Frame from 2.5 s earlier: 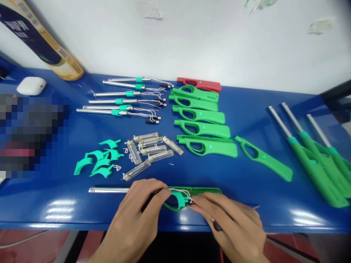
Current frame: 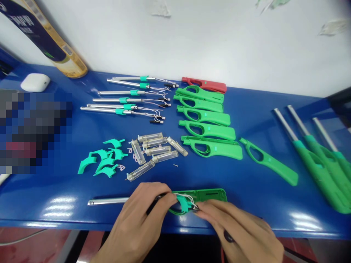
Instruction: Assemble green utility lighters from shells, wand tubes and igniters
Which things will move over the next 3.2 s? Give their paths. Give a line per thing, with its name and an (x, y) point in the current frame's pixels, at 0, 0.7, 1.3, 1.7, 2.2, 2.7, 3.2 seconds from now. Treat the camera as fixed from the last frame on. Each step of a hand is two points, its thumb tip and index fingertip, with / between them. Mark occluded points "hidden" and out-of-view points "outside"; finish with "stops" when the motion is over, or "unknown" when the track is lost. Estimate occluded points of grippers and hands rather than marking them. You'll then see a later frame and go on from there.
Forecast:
dark-handled screwdriver: (229, 236) (225, 229) (223, 229) (235, 230) (259, 201) (257, 200) (256, 197)
left hand: (159, 204)/(176, 198) (166, 205)/(175, 197) (166, 205)/(175, 198) (164, 205)/(176, 198) (165, 205)/(176, 201) (166, 206)/(177, 203) (163, 206)/(176, 205)
right hand: (215, 215)/(201, 210) (216, 207)/(201, 207) (213, 207)/(196, 205) (214, 206)/(201, 197) (209, 203)/(190, 195) (212, 217)/(191, 197) (211, 215)/(191, 197)

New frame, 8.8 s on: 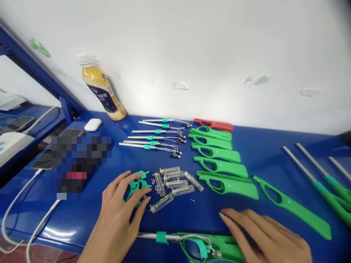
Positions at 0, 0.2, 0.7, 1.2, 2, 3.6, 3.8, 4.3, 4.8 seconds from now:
clear fuel tank: (194, 181) (193, 181) (192, 181) (191, 180) (220, 203) hidden hidden (214, 240) (221, 244)
dark-handled screwdriver: hidden (274, 223) (259, 216) (260, 216) (255, 236) hidden hidden hidden outside
small pink valve clip: hidden hidden hidden hidden hidden (192, 230) (194, 228) (199, 237) (206, 242)
left hand: (145, 195)/(151, 189) (150, 191)/(156, 187) (153, 189)/(157, 189) (151, 187)/(155, 188) (151, 189)/(153, 189) (192, 213)/(191, 225) (193, 217)/(192, 228) (191, 231)/(188, 255) unknown
right hand: (231, 220)/(223, 214) (211, 198)/(203, 187) (199, 187)/(197, 180) (200, 188)/(199, 180) (236, 217)/(226, 202) unknown

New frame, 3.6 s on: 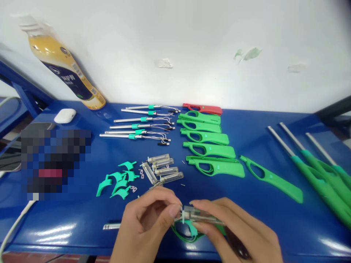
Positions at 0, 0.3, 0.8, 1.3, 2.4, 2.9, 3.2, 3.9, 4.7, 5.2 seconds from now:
green lighter shell with wand tube and trigger: (186, 230) (186, 230) (186, 230) (186, 230) (197, 224) (195, 222) (194, 221) (194, 221) (190, 219) (197, 221)
clear fuel tank: hidden hidden (202, 221) (209, 223) (213, 254) outside (213, 261) outside (216, 253) (216, 249)
dark-handled screwdriver: hidden hidden hidden (254, 250) (258, 212) (251, 211) (249, 208) (243, 206) (248, 203) hidden
small pink valve clip: (180, 215) (182, 213) (186, 221) (194, 224) outside outside outside outside outside (206, 260)
left hand: (179, 200)/(180, 210) (180, 203)/(180, 213) (178, 217)/(174, 241) unknown

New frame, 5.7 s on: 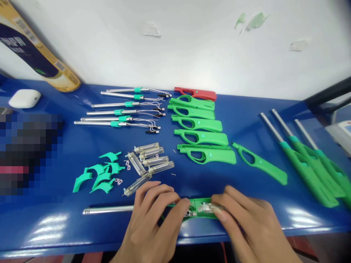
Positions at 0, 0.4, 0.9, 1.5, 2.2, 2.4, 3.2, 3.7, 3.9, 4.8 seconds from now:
clear fuel tank: (212, 209) (207, 209) (207, 210) (207, 210) (206, 212) (206, 212) (206, 215) (213, 210) (212, 207) (208, 206)
left hand: (173, 205)/(188, 204) (175, 208)/(189, 207) (174, 208)/(188, 207) (176, 211)/(190, 210) (176, 214)/(189, 208) (176, 214)/(189, 209) (177, 215)/(190, 212) (174, 215)/(188, 203) (174, 227)/(183, 216) (172, 226)/(184, 216)
right hand: (222, 209)/(211, 207) (213, 209)/(204, 206) (213, 210)/(204, 208) (212, 211)/(203, 207) (209, 213)/(200, 206) (207, 212)/(200, 206) (212, 219)/(203, 208) (213, 214)/(204, 200) (213, 209)/(204, 204) (212, 206)/(200, 200)

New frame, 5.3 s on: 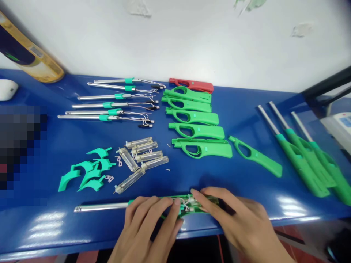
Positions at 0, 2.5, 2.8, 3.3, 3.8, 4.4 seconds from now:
green lighter shell with wand tube and trigger: (179, 205) (179, 203) (177, 206) (172, 211) stops
green lighter cover shell: (257, 156) (261, 159) (240, 171) (183, 204) stops
left hand: (166, 221)/(179, 211) (167, 217)/(183, 203) unknown
right hand: (222, 204)/(194, 193) (279, 175)/(280, 159) unknown

